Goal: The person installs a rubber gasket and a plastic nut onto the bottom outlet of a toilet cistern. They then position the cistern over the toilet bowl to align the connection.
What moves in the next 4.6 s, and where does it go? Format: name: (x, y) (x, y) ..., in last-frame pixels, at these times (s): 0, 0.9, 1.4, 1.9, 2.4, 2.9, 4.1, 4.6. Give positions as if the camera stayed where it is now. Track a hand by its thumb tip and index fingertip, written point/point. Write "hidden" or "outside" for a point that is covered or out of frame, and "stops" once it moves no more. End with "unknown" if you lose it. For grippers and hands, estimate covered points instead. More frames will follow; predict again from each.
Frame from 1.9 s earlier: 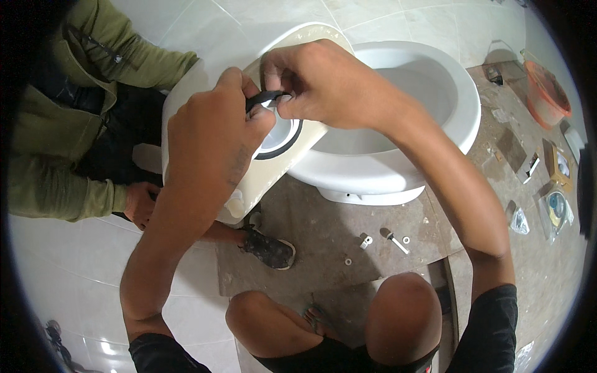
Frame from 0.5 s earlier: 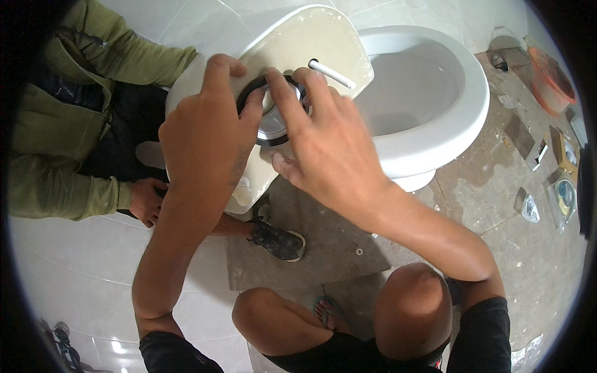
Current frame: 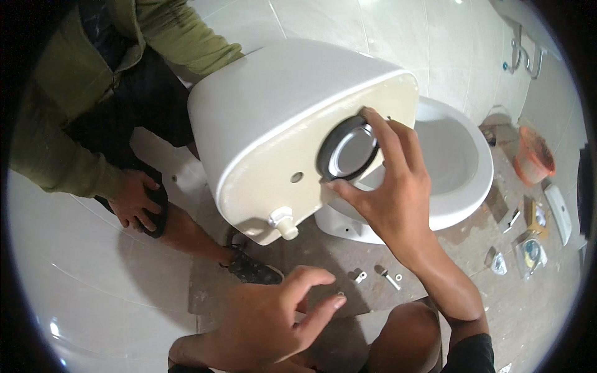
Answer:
white plastic nut: hidden hidden (361, 243) (382, 179) (368, 219) (349, 155) (358, 158) (352, 156)
left hand: (333, 305)/(325, 281) (326, 174)/(333, 111) (356, 210)/(350, 194) (323, 197)/(323, 157) (366, 238)/(360, 225) (333, 256)/(346, 248) (310, 184)/(358, 153) (323, 181)/(372, 153)
right hand: (342, 187)/(366, 113) (350, 200)/(390, 125) (352, 281)/(396, 199) (361, 221)/(400, 148) (370, 252)/(386, 191) (351, 194)/(371, 134) (352, 187)/(368, 137) (337, 157)/(387, 153)

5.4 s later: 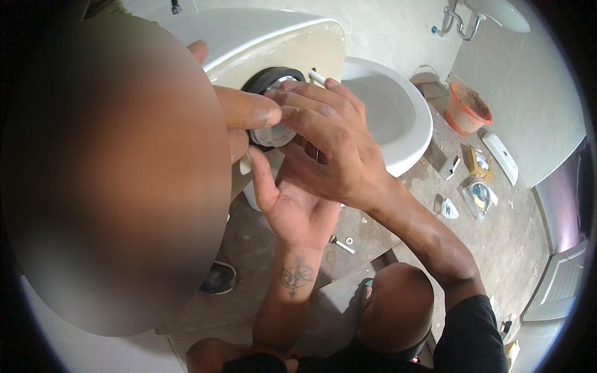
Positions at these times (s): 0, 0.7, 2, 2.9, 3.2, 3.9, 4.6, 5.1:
black rubber gasket ring: (275, 105) (272, 107) (273, 110) (284, 102) (282, 103) (305, 97) (326, 84) (314, 91)
white plastic nut: (278, 114) (282, 112) (288, 110) (302, 105) (308, 103) (318, 98) (328, 89) (320, 93)
white ceramic toilet cistern: (257, 61) (257, 61) (199, 117) (199, 115) (197, 118) (218, 111) (235, 103) (221, 111)
left hand: (239, 154)/(295, 110) (241, 151)/(319, 109) (252, 154)/(315, 114) (263, 144)/(316, 108) (260, 144)/(302, 99) (299, 140)/(308, 117) (313, 124)/(321, 111) (302, 127)/(324, 114)
right hand: (290, 144)/(279, 106) (259, 107)/(320, 118) (260, 141)/(312, 78) (287, 108)/(335, 100) (292, 119)/(327, 79) (298, 102)/(336, 87) (299, 120)/(334, 61) (286, 112)/(345, 107)

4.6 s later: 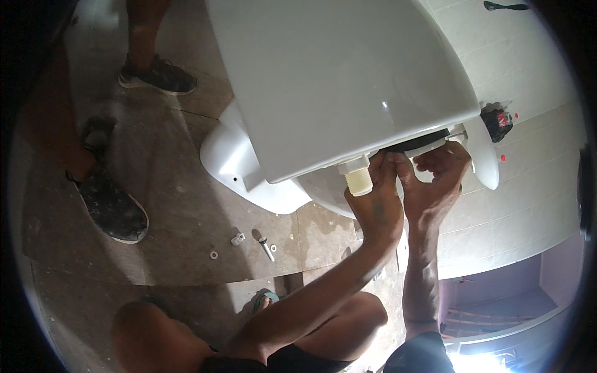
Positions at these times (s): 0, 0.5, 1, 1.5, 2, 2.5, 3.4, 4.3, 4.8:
black rubber gasket ring: (415, 143) (410, 141) (416, 143) (416, 142) (408, 135) (410, 133) (407, 127) (409, 130) (404, 124)
white plastic nut: (422, 150) (418, 148) (419, 152) (418, 151) (410, 145) (413, 144) (410, 139) (412, 142) (406, 135)
white ceramic toilet cistern: (340, 79) (332, 72) (336, 72) (337, 74) (330, 70) (329, 70) (330, 72) (330, 77) (328, 81)
left hand: (385, 155)/(385, 148) (387, 153)/(390, 153) (387, 158)/(384, 147) (378, 149)/(389, 141) (376, 150)/(390, 144) (381, 141)/(394, 141) (372, 135)/(380, 129) (374, 136)/(390, 133) (373, 131)/(392, 129)
right hand: (398, 151)/(440, 143) (421, 150)/(408, 162) (429, 145)/(412, 153) (435, 144)/(406, 164) (438, 136)/(389, 156) (437, 134)/(394, 160) (392, 145)/(416, 135) (400, 147)/(414, 142) (425, 129)/(388, 146)

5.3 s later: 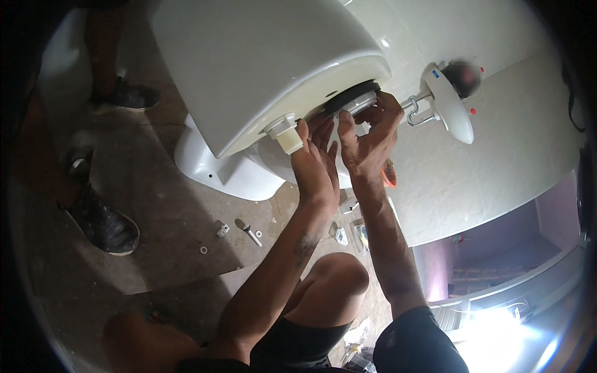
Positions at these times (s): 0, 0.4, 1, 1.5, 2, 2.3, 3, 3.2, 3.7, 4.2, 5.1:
black rubber gasket ring: (351, 96) (350, 94) (347, 94) (347, 97) (339, 91) (318, 72) (316, 65) (329, 83) stops
white plastic nut: (356, 105) (354, 104) (352, 103) (353, 107) (355, 106) (332, 80) (330, 77) (336, 87) (339, 96) stops
white ceramic toilet cistern: (266, 61) (265, 63) (266, 60) (267, 68) (299, 75) (320, 78) (315, 76) (323, 86) (328, 66) (324, 67) (332, 75)
left hand: (295, 122)/(320, 111) (301, 120)/(328, 111) (299, 119)/(324, 104) (295, 118)/(325, 105) (294, 117)/(323, 107) (280, 106)/(303, 96) (274, 104)/(302, 103) (285, 123)/(315, 117) (329, 96)/(327, 105) (311, 86)/(325, 104) (321, 93)/(327, 105)
right hand: (336, 112)/(380, 91) (372, 93)/(339, 100) (347, 101)/(370, 97) (328, 111)/(367, 101) (342, 107)/(363, 94) (319, 87)/(337, 87) (307, 96)/(339, 73) (341, 86)/(331, 98) (350, 121)/(364, 95) (332, 123)/(356, 87) (336, 128)/(360, 94)

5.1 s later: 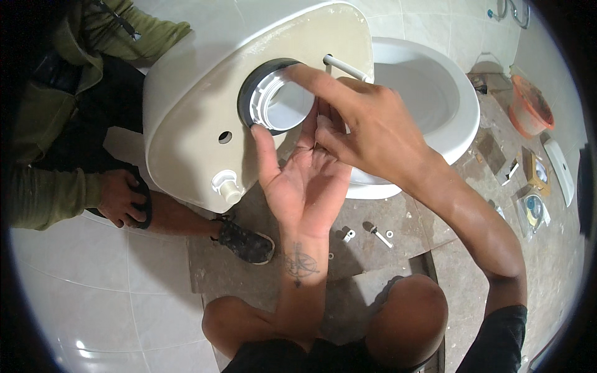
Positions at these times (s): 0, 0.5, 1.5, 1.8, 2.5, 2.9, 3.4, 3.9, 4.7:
black rubber gasket ring: (273, 96) (279, 96) (277, 94) (281, 92) (285, 91) (288, 92) (286, 93) (282, 97) (295, 83)
white plastic nut: (282, 101) (287, 100) (286, 98) (288, 97) (290, 98) (289, 97) (290, 100) (286, 101) (302, 91)
white ceramic toilet cistern: (250, 96) (246, 93) (247, 95) (247, 94) (246, 90) (243, 91) (244, 96) (243, 93) (232, 105)
left hand: (246, 127)/(320, 98) (255, 128)/(325, 107) (262, 128)/(311, 103) (262, 120)/(318, 104) (264, 128)/(319, 100) (263, 118)/(317, 111) (261, 114)/(315, 108) (255, 118)/(311, 110) (270, 106)/(324, 76)
right hand: (328, 122)/(297, 75) (319, 110)/(290, 67) (331, 114)/(292, 66) (311, 114)/(289, 63) (328, 124)/(286, 73) (317, 115)/(275, 81) (296, 110)/(267, 83) (301, 107)/(271, 85) (288, 74)/(314, 84)

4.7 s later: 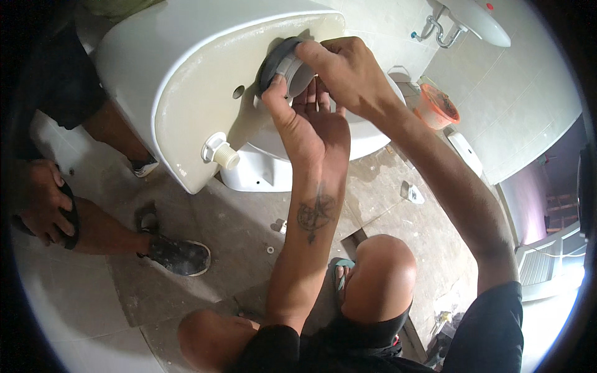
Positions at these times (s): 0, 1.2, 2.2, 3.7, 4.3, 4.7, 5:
black rubber gasket ring: (280, 67) (272, 68) (269, 67) (269, 67) (295, 70) (297, 67) (290, 65)
white plastic nut: (295, 73) (290, 76) (276, 68) (287, 72) (303, 78) (304, 74) (299, 75)
white ceramic toilet cistern: (215, 75) (216, 70) (200, 100) (200, 100) (202, 70) (201, 79) (209, 90)
left hand: (276, 77)/(302, 66) (270, 82)/(302, 88) (287, 52)/(291, 67) (275, 76)/(283, 93) (289, 95)/(302, 94) (292, 89)/(296, 94) (287, 86)/(294, 90)
right hand: (299, 54)/(302, 70) (297, 51)/(298, 85) (299, 62)/(290, 74) (299, 63)/(293, 77) (309, 73)/(315, 73) (312, 55)/(327, 69) (308, 53)/(322, 75)

